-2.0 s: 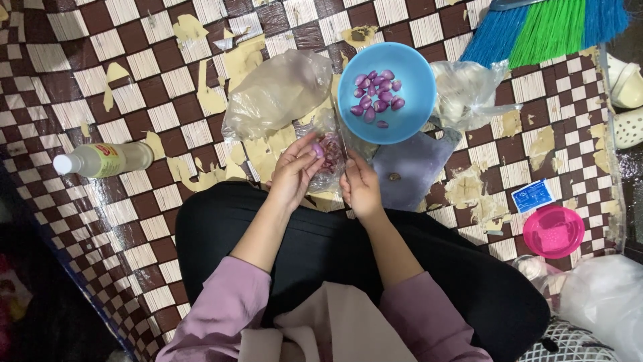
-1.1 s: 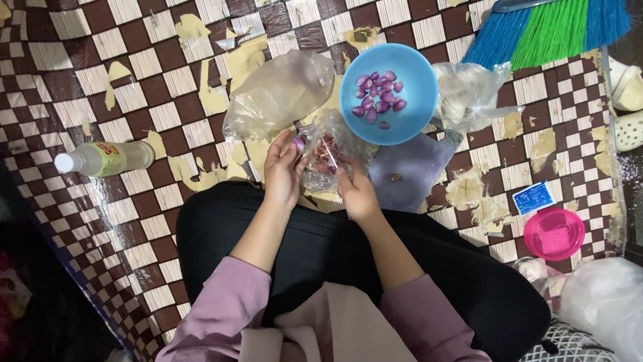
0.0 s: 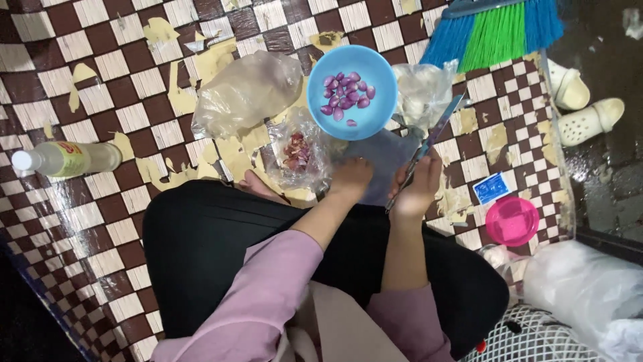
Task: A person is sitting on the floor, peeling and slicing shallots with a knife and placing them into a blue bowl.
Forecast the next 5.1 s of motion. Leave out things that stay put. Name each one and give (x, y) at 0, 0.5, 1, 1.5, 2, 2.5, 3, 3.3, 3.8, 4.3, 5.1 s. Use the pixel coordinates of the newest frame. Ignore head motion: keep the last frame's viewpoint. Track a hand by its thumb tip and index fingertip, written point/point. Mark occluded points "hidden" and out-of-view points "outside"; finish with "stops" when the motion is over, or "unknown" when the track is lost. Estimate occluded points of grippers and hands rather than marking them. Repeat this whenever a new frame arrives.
kitchen knife: (427, 146) (403, 132) (380, 123) (342, 150) (276, 151) (294, 151) (283, 142) (300, 145) (295, 146) (281, 144) (293, 149)
small shallot: hidden (302, 160) (287, 157) (283, 151) (283, 163) (290, 158) (290, 156) (285, 155) (279, 154) (288, 158) (293, 158)
left hand: (359, 177)/(362, 169) (312, 169)/(302, 156) (293, 167)/(287, 152) (274, 153)/(278, 147) (281, 156)/(286, 153) (285, 158)/(286, 153) (284, 157)/(286, 154) (278, 154)/(282, 149) (275, 155)/(279, 148) (292, 164)/(286, 152) (296, 162)/(292, 153)
right hand: (431, 160)/(427, 145) (405, 153)/(402, 141) (383, 154)/(381, 142) (353, 164)/(350, 146) (294, 178)/(294, 150) (308, 174)/(298, 157) (303, 175)/(296, 156) (314, 168)/(306, 154) (309, 168)/(307, 154) (302, 176)/(295, 157) (309, 172)/(299, 160)

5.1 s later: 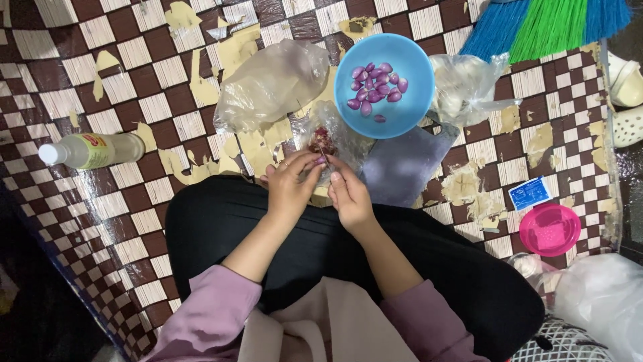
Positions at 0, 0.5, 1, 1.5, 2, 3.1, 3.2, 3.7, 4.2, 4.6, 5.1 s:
small shallot: (320, 160) (326, 160) (324, 159) (324, 157) (310, 149) (319, 160) (319, 161) (327, 159) (323, 155) (308, 147) (311, 147)
left hand: (324, 164)/(320, 155) (326, 165)/(324, 158) (326, 166)/(321, 157) (322, 161)/(323, 149) (305, 150)/(310, 135) (320, 161)/(318, 155) (321, 163)/(319, 158) (324, 161)/(322, 151) (317, 157)/(320, 148) (302, 145)/(306, 137) (306, 150)/(307, 134)
right hand: (337, 174)/(326, 160) (339, 171)/(328, 160) (338, 168)/(329, 158) (345, 164)/(333, 157) (342, 167)/(330, 167) (329, 178)/(327, 153) (329, 177)/(327, 152) (343, 170)/(333, 160) (347, 165)/(333, 160) (342, 165)/(331, 158) (339, 168)/(336, 151)

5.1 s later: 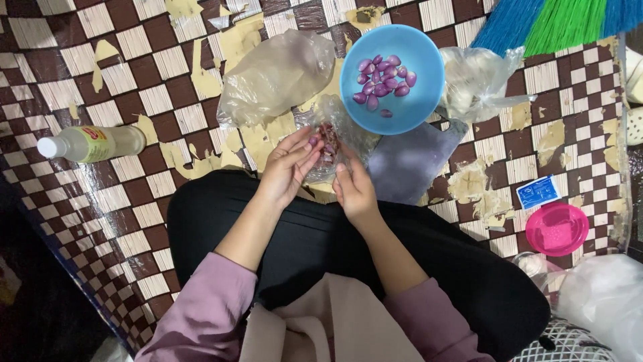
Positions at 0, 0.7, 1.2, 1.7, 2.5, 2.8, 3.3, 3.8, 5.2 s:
kitchen knife: (334, 144) (307, 146) (305, 146) (318, 143) (323, 138) (323, 139) (325, 137) (317, 140) (378, 138)
small shallot: (313, 142) (318, 149) (321, 149) (322, 149) (337, 143) (335, 144) hidden hidden hidden
left hand: (308, 145)/(310, 128) (315, 155)/(314, 143) (316, 159)/(311, 143) (319, 153)/(317, 146) (299, 142)/(307, 133) (304, 146)/(308, 133) (310, 150)/(311, 134) (311, 150)/(313, 138) (322, 157)/(319, 135)
right hand: (342, 164)/(340, 147) (327, 177)/(324, 146) (326, 178)/(322, 150) (338, 176)/(328, 153) (338, 169)/(337, 143) (338, 168)/(333, 144) (340, 167)/(340, 143) (334, 170)/(336, 141) (383, 152)/(380, 139)

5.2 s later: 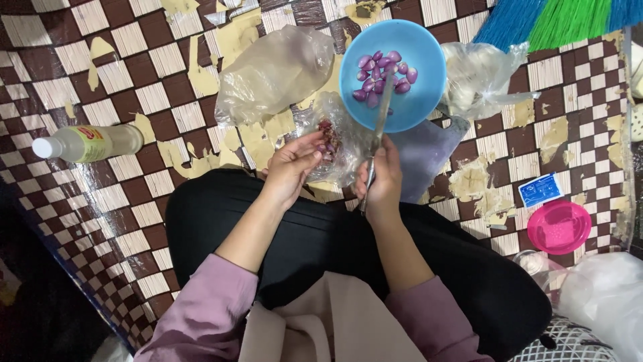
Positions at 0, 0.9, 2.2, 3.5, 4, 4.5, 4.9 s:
kitchen knife: (379, 136) (428, 131) (410, 127) (406, 125) (405, 127) (377, 131) (374, 124)
translucent plastic bag: (275, 73) (275, 73) (299, 71) (293, 54) (285, 70) stops
left hand: (322, 154)/(319, 132) (269, 124)/(265, 106) (310, 71)/(311, 75) (314, 37)/(311, 45) (247, 122)/(245, 107) (320, 167)/(335, 157) (317, 144)/(321, 140)
right hand: (384, 149)/(381, 136) (429, 150)/(427, 130) (412, 148)/(408, 134) (409, 142)/(401, 130) (408, 147)/(401, 131) (383, 149)/(381, 131) (380, 148)/(378, 130)

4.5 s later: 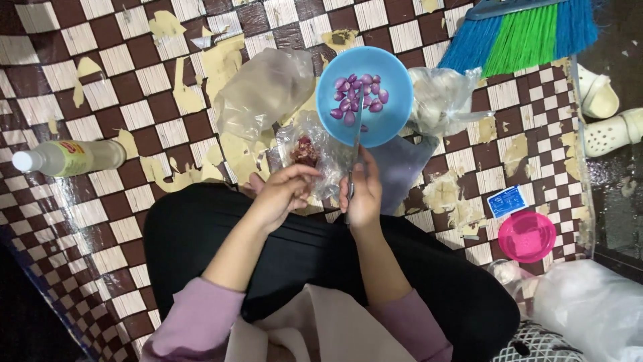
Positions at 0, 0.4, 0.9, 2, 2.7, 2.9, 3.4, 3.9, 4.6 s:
kitchen knife: (356, 148) (352, 142) (310, 151) (310, 152) (317, 149) (320, 151) (322, 153) (314, 151) (314, 153)
left hand: (303, 182)/(317, 172) (299, 160)/(304, 156) (303, 161)/(305, 158) (313, 166)/(311, 161) (309, 162)/(310, 154) (311, 160)/(309, 145) (306, 159)/(307, 150) (294, 152)/(293, 146) (299, 155)/(297, 148)
right hand: (361, 165)/(359, 148) (358, 164)/(356, 147) (321, 176)/(316, 158) (325, 175)/(315, 162) (334, 168)/(320, 160) (335, 167)/(322, 160) (335, 167)/(325, 159) (327, 172)/(319, 162) (327, 175)/(324, 167)

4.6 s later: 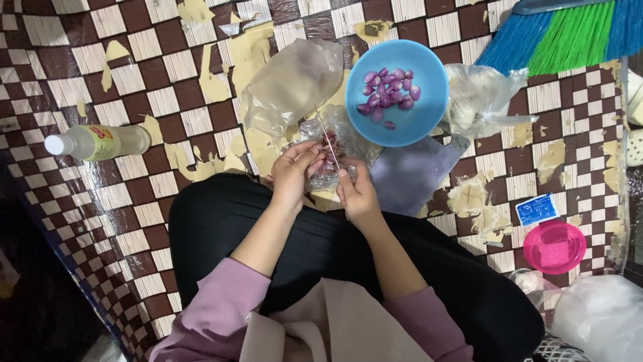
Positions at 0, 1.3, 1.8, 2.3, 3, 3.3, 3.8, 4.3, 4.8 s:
kitchen knife: (332, 149) (336, 146) (333, 147) (335, 148) (346, 156) (345, 154) (348, 152) (338, 151) (329, 149)
small shallot: (318, 150) (332, 155) (332, 155) (332, 158) (336, 161) (335, 157) (332, 153) (323, 149) (321, 152)
left hand: (317, 150)/(315, 143) (325, 157)/(325, 150) (327, 157)/(328, 150) (329, 158)/(329, 151) (335, 162)/(335, 154) (333, 160)/(333, 148) (329, 154)/(330, 149) (322, 151)/(318, 142) (319, 148)/(315, 144)
right hand: (344, 172)/(341, 164) (341, 174)/(341, 152) (345, 172)/(337, 156) (349, 171)/(339, 155) (356, 166)/(343, 161) (357, 166)/(345, 163) (357, 165)/(345, 161) (352, 170)/(346, 156) (342, 176)/(343, 160)

